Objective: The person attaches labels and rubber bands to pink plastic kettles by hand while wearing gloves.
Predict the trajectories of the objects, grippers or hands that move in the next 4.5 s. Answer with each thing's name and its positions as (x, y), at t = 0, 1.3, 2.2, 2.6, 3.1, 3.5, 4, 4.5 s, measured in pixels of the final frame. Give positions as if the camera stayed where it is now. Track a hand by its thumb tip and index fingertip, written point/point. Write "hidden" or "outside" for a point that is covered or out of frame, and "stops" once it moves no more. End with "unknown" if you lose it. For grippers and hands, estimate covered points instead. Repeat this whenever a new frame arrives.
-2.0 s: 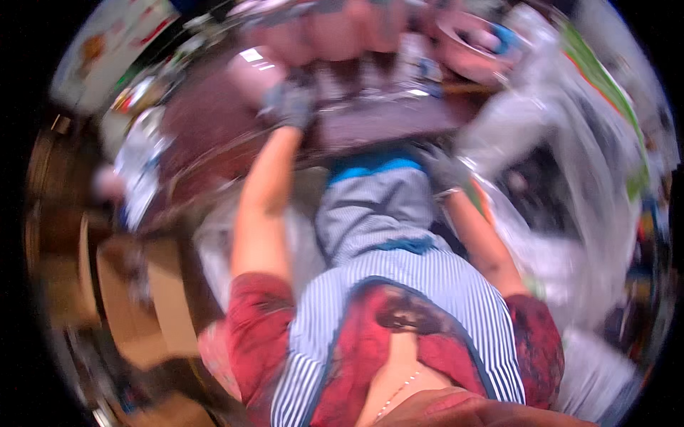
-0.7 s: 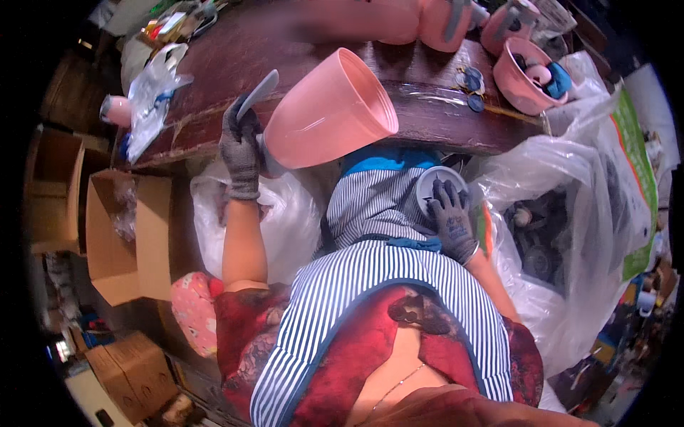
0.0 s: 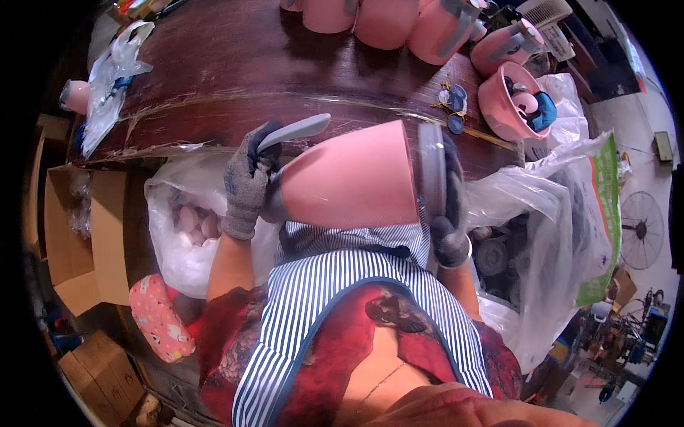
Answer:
pink kettle with gray handle: (342, 179) (360, 162) (153, 19) stops
pink kettle with gray handle: (329, 14) (329, 14) (329, 14) (340, 15) (321, 26) (313, 25) (296, 7) (233, 35)
round gray kettle base: (431, 173) (446, 140) hidden hidden hidden (473, 189) (403, 139) (407, 138)
left hand: (272, 149)/(273, 125) (301, 124)/(293, 100) (254, 24)/(256, 1) (329, 27)/outside (325, 44)/(338, 33) (303, 63)/(291, 16) (321, 51)/(348, 31) (285, 66)/(297, 52)
right hand: (424, 221)/(436, 157) (443, 154)/(416, 135) (422, 176)/(400, 170) (527, 237)/(525, 229) (490, 211)/(496, 205) (484, 188)/(489, 174) (384, 165)/(394, 131) (383, 160)/(395, 129)

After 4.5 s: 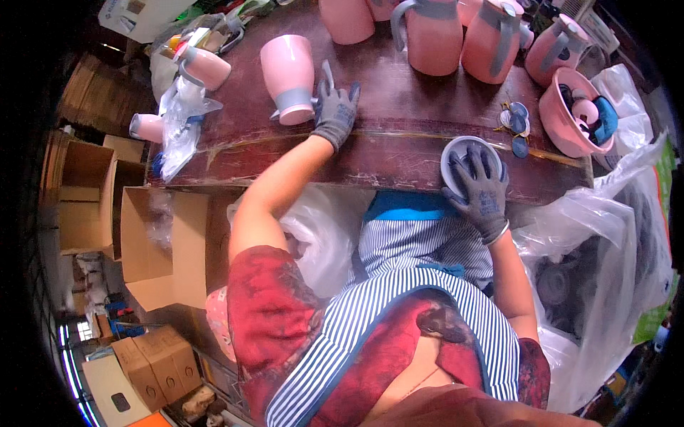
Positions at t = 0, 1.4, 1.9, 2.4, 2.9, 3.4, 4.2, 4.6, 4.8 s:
pink kettle with gray handle: (290, 77) (364, 217) (429, 247) (464, 236) (461, 249) (441, 250) (428, 227) (418, 214) (407, 210)
round gray kettle base: (470, 167) (456, 176) (502, 244) (533, 234) (534, 254) hidden hidden hidden hidden
round tag with gold elastic loop: (519, 146) (519, 146) (519, 146) (519, 146) (519, 146) (519, 146) (521, 161) (467, 193) (462, 191)
left hand: (346, 102)/(355, 86) (275, 207)/(264, 179) (345, 200)/(349, 168) (389, 224)/(390, 186) (375, 200)/(378, 168) (411, 251)/(449, 255) (436, 198)/(452, 186) (424, 194)/(396, 162) (415, 209)/(399, 180)
right hand: (449, 191)/(457, 158) (484, 209)/(469, 161) (496, 297)/(499, 225) (532, 270)/(540, 188) (510, 309)/(546, 213) (449, 263)/(449, 232) (521, 159)/(531, 153) (469, 189)/(469, 176) (433, 199)/(430, 182)

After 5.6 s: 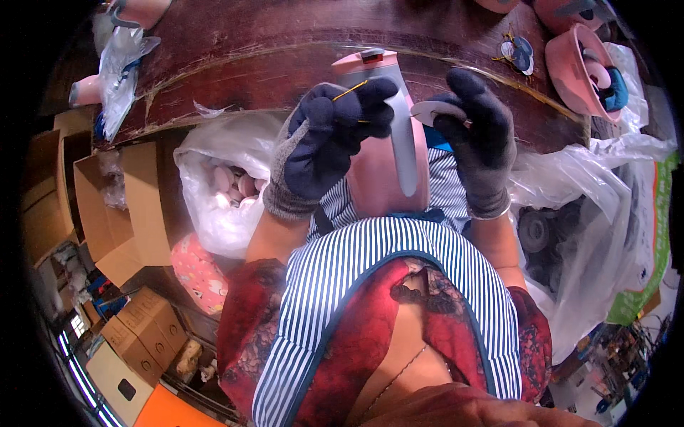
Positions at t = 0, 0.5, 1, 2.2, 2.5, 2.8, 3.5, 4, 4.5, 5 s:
pink kettle with gray handle: (142, 11) (142, 11) (142, 11) (142, 11) (142, 11) (142, 11) (145, 8) (344, 19) (388, 37) (383, 37)
pink kettle with gray handle: (385, 139) (385, 139) (385, 139) (251, 15) (187, 58) (127, 71) stops
round tag with gold elastic loop: (436, 111) (390, 120) (315, 68) (186, 17) (180, 16) hidden hidden hidden hidden hidden
round tag with gold elastic loop: hidden hidden hidden hidden hidden hidden hidden hidden (519, 52) (507, 84)
left hand: (324, 108)/(359, 88) (404, 129)/(426, 69) (347, 69)/(339, 45) (286, 57)/(226, 46) (145, 77)/(136, 82) (112, 90)/(102, 108) outside/(150, 8) (328, 112)/(318, 82) (410, 122)/(396, 87) (362, 114)/(357, 84)
right hand: (436, 127)/(464, 82) (433, 115)/(460, 67) (436, 97)/(442, 69) (293, 71)/(297, 12) (323, 34)/(320, 3) (320, 51)/(312, 20) (320, 54)/(314, 25) (402, 60)/(413, 36) (517, 63)/(527, 47) (517, 87)/(519, 72)

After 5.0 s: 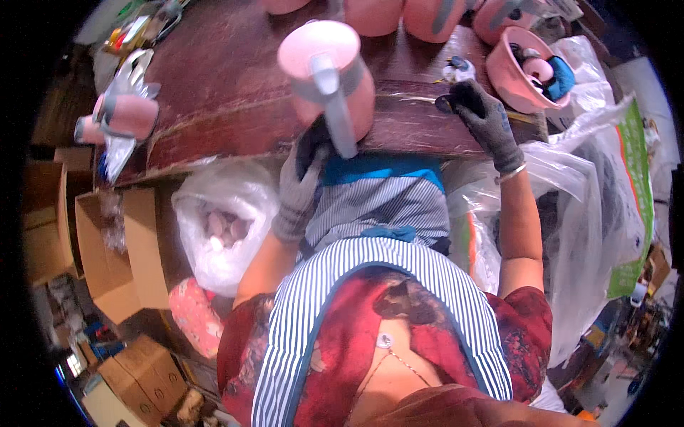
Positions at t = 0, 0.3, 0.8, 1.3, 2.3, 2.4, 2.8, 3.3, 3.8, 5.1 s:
pink kettle with gray handle: (329, 85) (327, 87) (321, 92) (321, 92) (321, 92) (321, 92) (321, 92) (321, 92) (321, 92) (147, 84)
round tag with gold elastic loop: (446, 104) (383, 128) (373, 124) (382, 126) (381, 133) (373, 127) (378, 120) (385, 110) (271, 111) hidden
left hand: (323, 151)/(318, 127) (336, 147)/(328, 122) (343, 156)/(331, 128) (312, 148)/(315, 130) (285, 150)/(286, 125) (263, 147)/(265, 118) (349, 163)/(349, 116) (374, 147)/(360, 91) (308, 135)/(290, 109) (168, 90)/(148, 103)
right hand: (454, 103)/(455, 90) (392, 125)/(385, 109) (372, 133)/(369, 120) (389, 122)/(383, 106) (407, 131)/(403, 99) (405, 126)/(413, 83) (391, 127)/(382, 98) (385, 133)/(402, 85) (365, 138)/(370, 107) (372, 161)/(368, 146)

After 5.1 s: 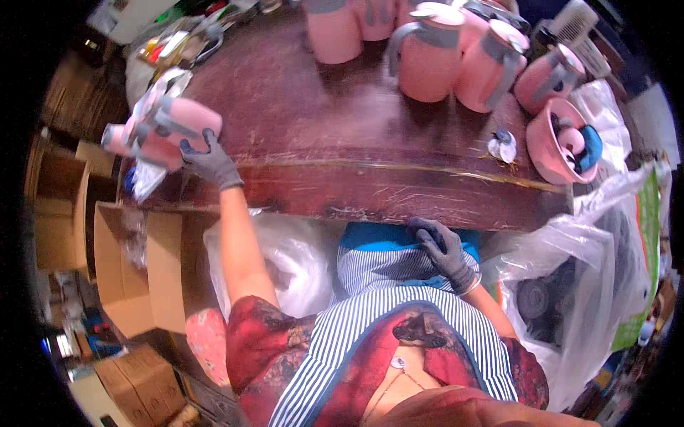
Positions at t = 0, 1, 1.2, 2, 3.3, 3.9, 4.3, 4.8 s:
pink kettle with gray handle: (430, 57) (433, 237) (421, 253) (367, 253) (464, 287) (441, 282) (434, 260) (407, 259)
round gray kettle base: hidden hidden (523, 266) (480, 258) (524, 280) hidden hidden hidden
round tag with gold elastic loop: hidden hidden hidden hidden hidden hidden (501, 136) (450, 230)
left hand: (208, 129)/(185, 140) (381, 265)/(410, 250) (410, 226)/(451, 195) (276, 244)/(272, 225) (338, 220)/(345, 208) (438, 254)/(460, 235) (430, 229)/(452, 217) (409, 242)/(395, 217)
right hand: (420, 234)/(416, 219) (539, 286)/(553, 275) (515, 283)/(531, 270) (470, 279)/(485, 242) (524, 304)/(506, 228) (507, 157)/(515, 150) (500, 127)/(506, 126) (457, 232)/(446, 217)

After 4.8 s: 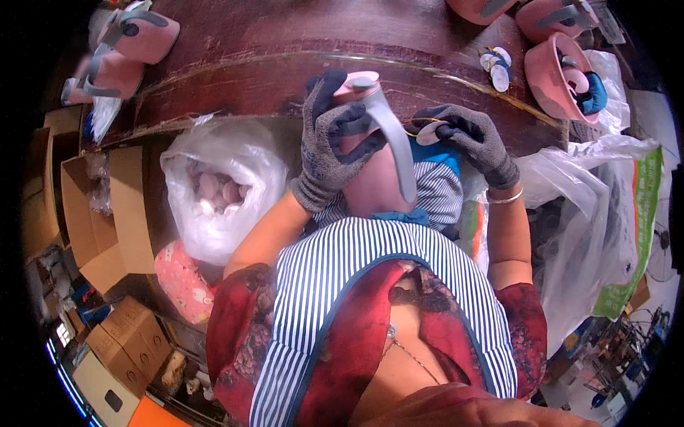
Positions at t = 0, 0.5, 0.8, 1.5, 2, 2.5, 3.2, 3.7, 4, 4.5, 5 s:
pink kettle with gray handle: (374, 149) (364, 159) (370, 157) (370, 157) (370, 157) (370, 157) (370, 157) (370, 157) (370, 157) (370, 157) (349, 151)
round tag with gold elastic loop: (431, 132) (415, 136) (418, 139) (424, 122) (416, 140) (409, 140) (409, 111) (398, 110) (395, 110) (390, 108) (291, 94)
left hand: (379, 139)/(363, 102) (371, 148)/(357, 114) (355, 148)/(347, 124) (337, 135)/(345, 129) (365, 157)/(361, 131) (363, 150)/(367, 140) (403, 130)/(406, 80) (378, 125)/(376, 88) (418, 139)/(437, 97) (373, 124)/(373, 95) (293, 105)/(276, 98)
right hand: (440, 135)/(427, 118) (414, 154)/(402, 133) (414, 154)/(404, 132) (433, 122)/(424, 114) (422, 151)/(411, 132) (408, 155)/(401, 137) (417, 114)/(429, 89) (459, 108)/(442, 97) (432, 115)/(432, 90) (435, 129)/(423, 111) (372, 175)/(391, 123)

